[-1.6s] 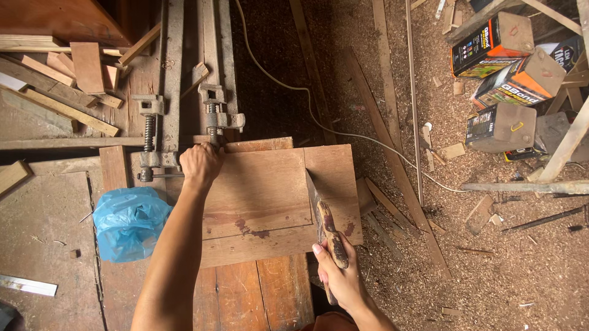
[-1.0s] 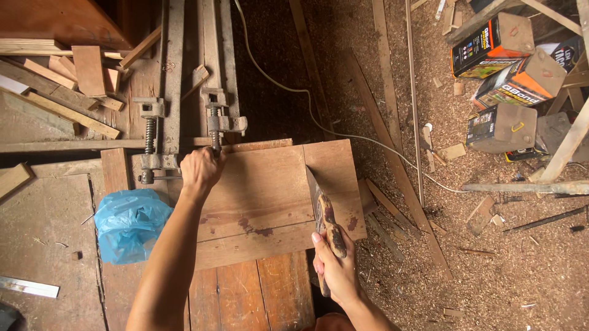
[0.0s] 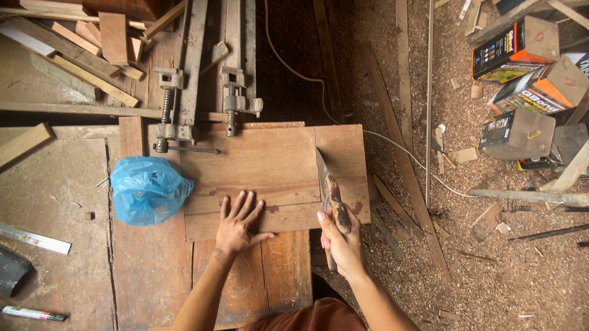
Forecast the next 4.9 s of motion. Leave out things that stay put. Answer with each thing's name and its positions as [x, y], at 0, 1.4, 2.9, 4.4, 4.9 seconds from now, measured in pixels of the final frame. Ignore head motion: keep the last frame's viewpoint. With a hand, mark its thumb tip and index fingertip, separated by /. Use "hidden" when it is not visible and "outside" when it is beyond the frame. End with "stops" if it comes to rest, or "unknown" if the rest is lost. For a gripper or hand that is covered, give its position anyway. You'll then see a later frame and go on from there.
hand saw with wooden handle: [331, 195] [332, 200] [327, 203] [321, 191] [333, 217]
rectangular wooden board: [274, 182] [282, 160] stops
left hand: [273, 239]/[261, 198] [283, 194]/[280, 166] [293, 205]/[294, 180] [294, 199]/[294, 176] [294, 199]/[293, 176]
right hand: [321, 215]/[326, 220] [322, 230]/[328, 236] [322, 241]/[320, 249] [311, 215]/[311, 221] [331, 253]/[331, 238]

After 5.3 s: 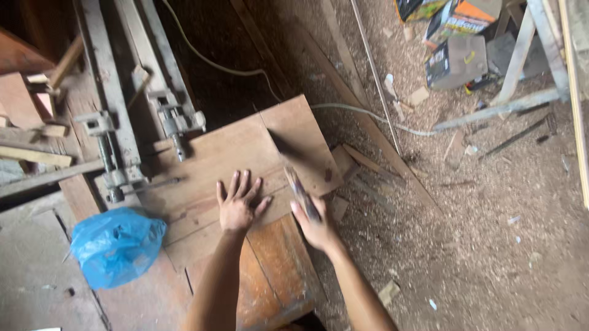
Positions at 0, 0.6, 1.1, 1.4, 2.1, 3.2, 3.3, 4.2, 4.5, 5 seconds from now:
hand saw with wooden handle: [293, 179] [277, 153] [303, 205] [276, 159] [280, 165] [302, 204] [306, 208] [294, 172] [299, 209] [289, 186]
right hand: [295, 205]/[296, 208] [280, 176]/[283, 182] [310, 235]/[311, 235] [278, 183]/[281, 190] [279, 184]/[287, 195] [307, 241]/[310, 249] [312, 246]/[315, 257] [296, 200]/[302, 214] [299, 237]/[304, 247] [288, 205]/[292, 214]

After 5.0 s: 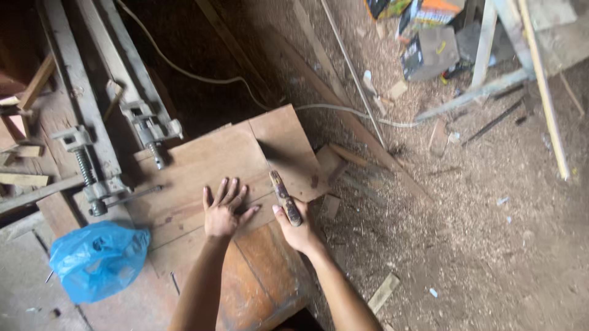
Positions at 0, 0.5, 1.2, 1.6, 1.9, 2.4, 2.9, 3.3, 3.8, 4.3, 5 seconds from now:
hand saw with wooden handle: [277, 184] [302, 217] [292, 209] [270, 174] [291, 201] [295, 204] [270, 158] [267, 156] [268, 157] [272, 161] [269, 158]
left hand: [257, 204]/[244, 180] [255, 200]/[242, 177] [257, 198]/[245, 176] [256, 204]/[243, 181] [252, 198]/[239, 178] [253, 204]/[239, 179] [256, 202]/[255, 172] [262, 224]/[261, 181] [258, 221]/[253, 190] [252, 225]/[253, 199] [253, 223]/[253, 199]
right hand: [277, 203]/[282, 211] [314, 255]/[306, 244] [298, 244]/[304, 253] [269, 186]/[272, 183] [293, 236]/[294, 244] [303, 234]/[311, 245] [270, 179]/[276, 182] [267, 174]/[273, 182] [267, 177]/[275, 185] [270, 182]/[278, 193] [269, 178]/[275, 187]

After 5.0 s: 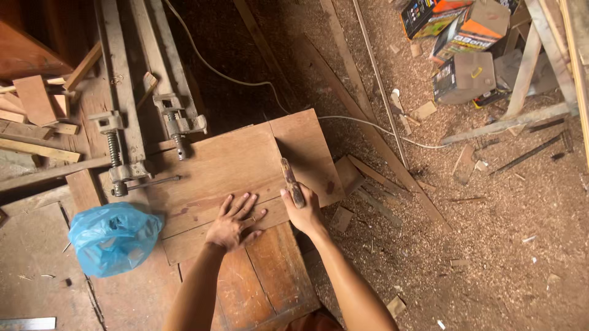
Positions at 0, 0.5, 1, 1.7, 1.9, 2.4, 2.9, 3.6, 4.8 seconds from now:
hand saw with wooden handle: [286, 169] [300, 201] [303, 201] [308, 216] [308, 203] [305, 202] [305, 190] [298, 190] [295, 187]
right hand: [284, 189]/[288, 199] [299, 239]/[307, 247] [304, 233]/[311, 243] [313, 249]/[317, 260] [312, 233]/[317, 243] [307, 234]/[308, 242] [310, 217]/[311, 223] [298, 217]/[302, 221] [292, 211]/[297, 225]

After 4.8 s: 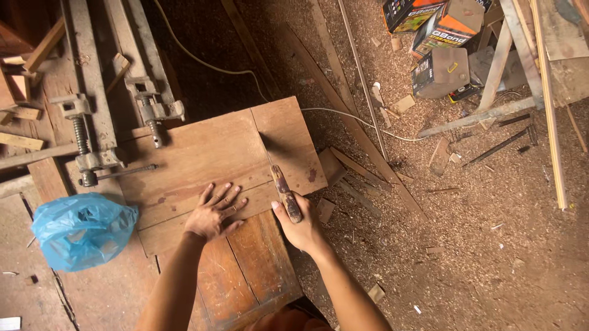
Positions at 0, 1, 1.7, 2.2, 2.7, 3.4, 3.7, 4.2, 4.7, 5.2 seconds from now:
hand saw with wooden handle: [279, 179] [266, 153] [268, 148] [290, 197] [278, 175] [284, 175] [273, 158] [281, 174] [292, 211] [267, 157]
right hand: [276, 203]/[282, 217] [260, 165]/[263, 167] [264, 165]/[268, 173] [293, 230]/[288, 226] [276, 201]/[279, 187] [285, 191]/[289, 191] [270, 181]/[275, 190] [279, 194]/[282, 204] [294, 241]/[294, 219] [263, 177]/[267, 186]

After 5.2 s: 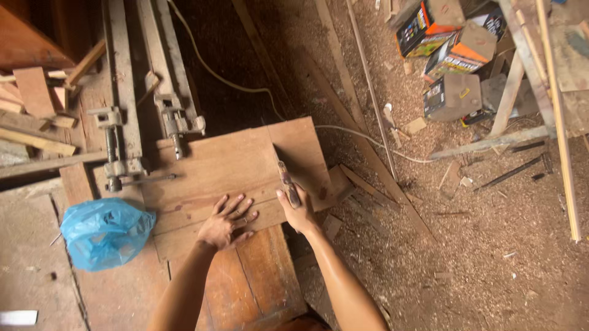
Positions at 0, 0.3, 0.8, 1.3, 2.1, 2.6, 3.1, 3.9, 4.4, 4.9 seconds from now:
hand saw with wooden handle: [283, 173] [311, 229] [294, 204] [287, 173] [290, 193] [311, 242] [288, 180] [290, 185] [307, 212] [303, 210]
left hand: [252, 238]/[257, 214] [253, 237]/[258, 214] [252, 235]/[259, 213] [251, 235]/[257, 211] [249, 243]/[257, 220] [254, 236]/[260, 213] [252, 234]/[259, 210] [252, 232]/[255, 209] [254, 229]/[258, 205] [257, 226]/[259, 204]
right hand: [278, 192]/[280, 200] [315, 268]/[313, 251] [289, 225]/[292, 210] [282, 190]/[284, 199] [286, 213]/[287, 213] [312, 282]/[312, 272] [281, 200]/[284, 205] [285, 209]/[289, 217] [310, 247]/[308, 231] [302, 237]/[307, 209]

